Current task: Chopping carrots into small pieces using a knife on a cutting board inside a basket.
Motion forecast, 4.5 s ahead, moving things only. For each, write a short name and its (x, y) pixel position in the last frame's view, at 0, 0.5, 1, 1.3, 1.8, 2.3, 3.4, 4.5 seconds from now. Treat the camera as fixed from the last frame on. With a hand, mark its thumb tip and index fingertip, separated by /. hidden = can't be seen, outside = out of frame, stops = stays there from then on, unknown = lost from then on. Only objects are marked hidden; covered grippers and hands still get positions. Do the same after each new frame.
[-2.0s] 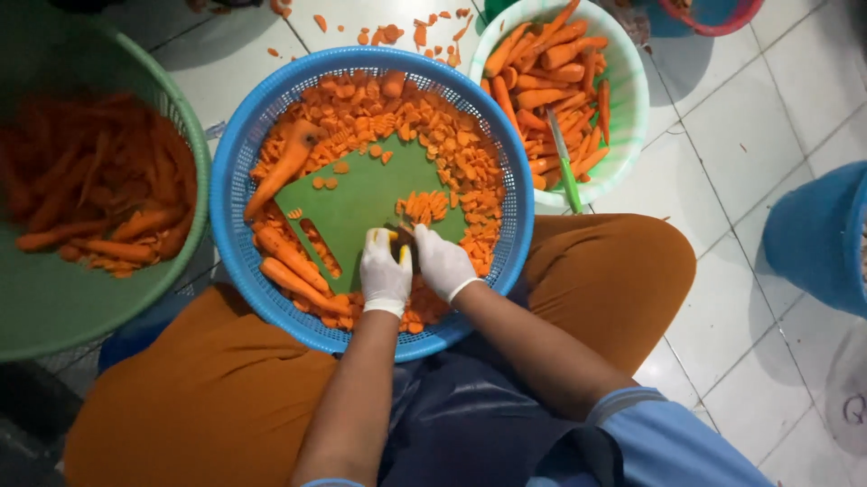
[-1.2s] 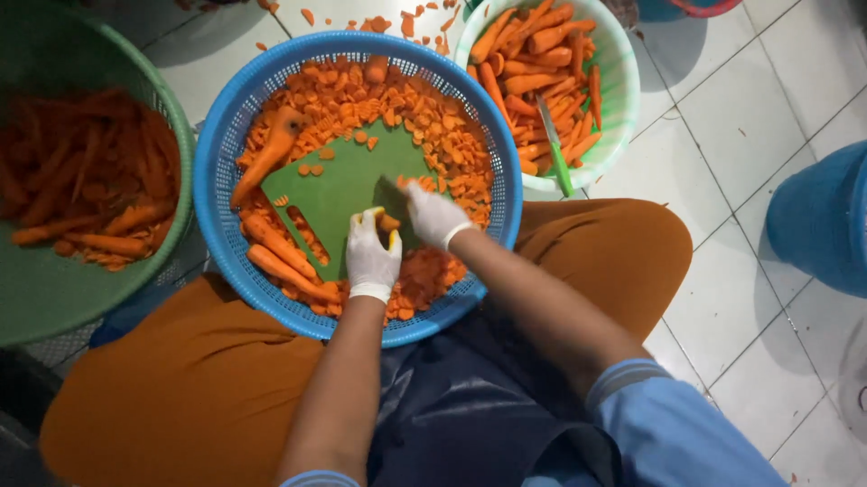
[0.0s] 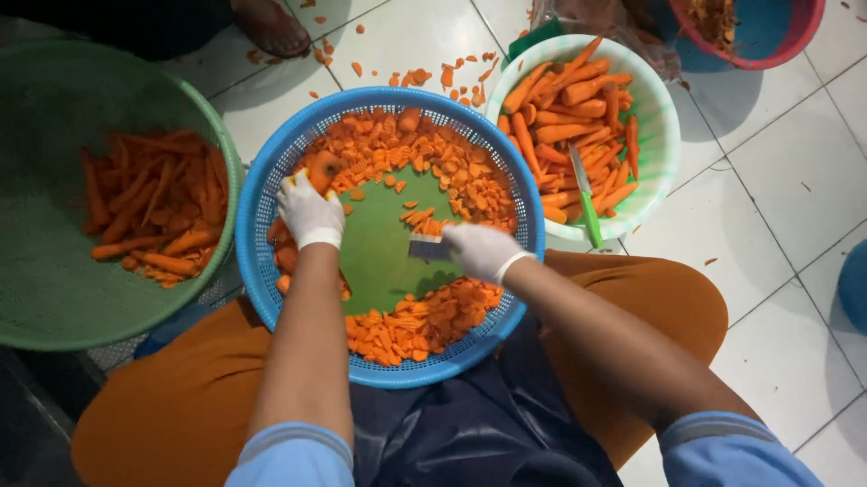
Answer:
crinkle cutter with black handle: (429, 246) (456, 205) (451, 199) (424, 220) (444, 208) (439, 220) (447, 223) (437, 228)
large thick carrot: (313, 183) (320, 170) (387, 241) (373, 245) (406, 255) stops
left hand: (334, 195)/(308, 172) (344, 183)/(315, 168) (374, 249)/(359, 237) (364, 252)/(337, 237) (395, 277)/(380, 257) (401, 277)/(387, 258) (418, 266)/(404, 252) (422, 266)/(409, 255)
right hand: (452, 251)/(450, 249) (471, 218)/(472, 213) (464, 214)/(470, 209) (441, 231)/(438, 224) (461, 226)/(458, 212) (465, 237)/(454, 223) (464, 245)/(468, 236) (459, 249)/(456, 236)

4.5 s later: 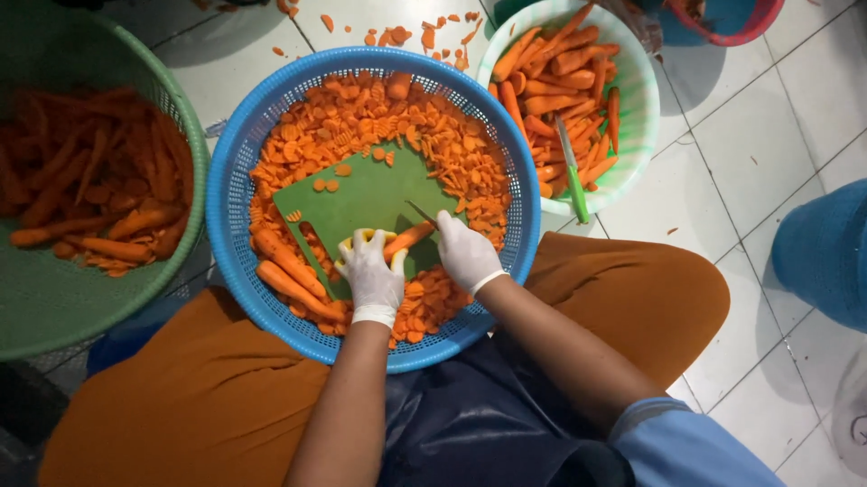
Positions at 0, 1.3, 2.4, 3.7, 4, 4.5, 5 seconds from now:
crinkle cutter with black handle: (423, 214) (424, 213) (415, 219) (439, 222) stops
knife with green handle: (570, 168) (570, 168) (570, 168) (570, 168) (552, 162) (573, 165) (537, 173)
large thick carrot: (396, 245) (394, 247) (395, 247) (383, 219) (401, 224) (396, 221) (396, 230)
left hand: (407, 254)/(393, 243) (409, 254)/(395, 243) (407, 255)/(394, 244) (374, 220)/(373, 214) (402, 235)/(397, 220) (385, 219)/(395, 205) (421, 243)/(406, 208)
right hand: (445, 236)/(442, 222) (442, 237)/(444, 215) (432, 242)/(434, 230) (539, 141)/(536, 139) (549, 176)/(563, 167) (576, 172)/(582, 174) (519, 191)/(524, 165)

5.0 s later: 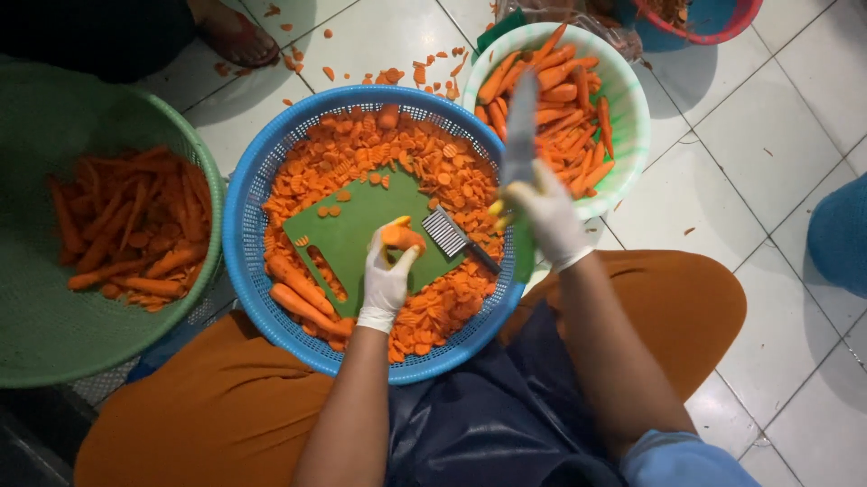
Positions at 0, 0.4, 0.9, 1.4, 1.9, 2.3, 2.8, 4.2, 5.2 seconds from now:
knife with green handle: (519, 169) (423, 231) (433, 225) (427, 228) (431, 224) (429, 222) (434, 221) (427, 231) (492, 249)
large thick carrot: (401, 239) (407, 247) (406, 240) (409, 231) (418, 224) (416, 224) (418, 225) (425, 238) (419, 240)
left hand: (426, 249)/(408, 218) (409, 263)/(400, 228) (415, 251)/(397, 240) (420, 237)/(403, 236) (425, 241)/(409, 232) (421, 236)/(405, 225) (418, 236)/(407, 225) (428, 250)/(417, 235) (414, 241)/(409, 236)
right hand: (506, 188)/(509, 163) (430, 259)/(420, 236) (439, 259)/(438, 242) (448, 265)/(441, 250) (450, 265)/(443, 253) (442, 267)/(441, 249) (445, 260)/(439, 251) (428, 253)/(426, 235) (471, 272)/(468, 260)

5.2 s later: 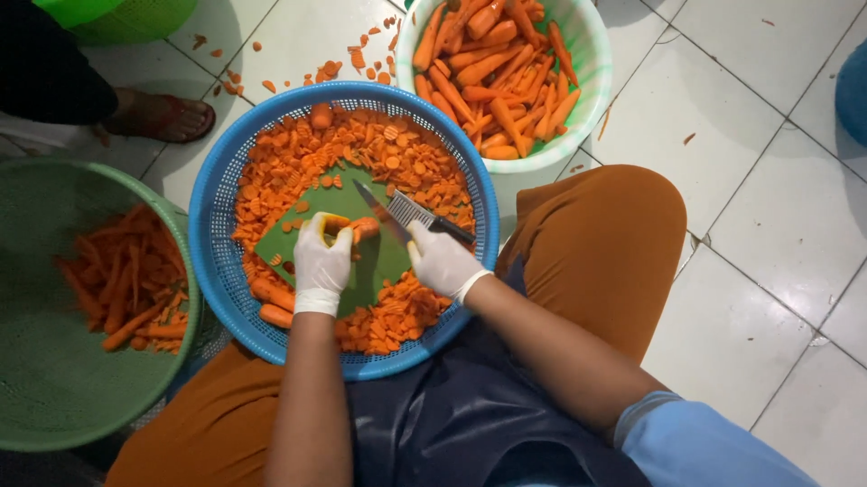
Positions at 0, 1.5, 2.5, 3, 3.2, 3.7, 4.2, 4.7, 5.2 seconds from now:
knife with green handle: (390, 221) (344, 217) (378, 235) (369, 240) (360, 251) (352, 260) (387, 218) (483, 106) (513, 120)
large thick carrot: (358, 229) (332, 228) (344, 224) (352, 226) (349, 230) (348, 238) (309, 248) (165, 271) (165, 271)
lengthwise carrot offcut: hidden hidden (381, 233) (379, 243) (371, 244) (362, 246) (373, 144) stops
left hand: (352, 231)/(346, 227) (344, 221)/(332, 223) (349, 226)/(340, 231) (338, 256)/(316, 233) (358, 258)/(332, 241) (360, 269)/(329, 257) (325, 273)/(289, 268) (304, 242)/(246, 190) (501, 280)/(499, 239)
right hand: (412, 246)/(409, 235) (371, 237)/(365, 226) (406, 250)/(397, 238) (399, 261)/(395, 242) (378, 265)/(375, 253) (375, 270)/(369, 270) (402, 229)/(389, 214) (478, 127)/(486, 111) (481, 102)/(484, 83)

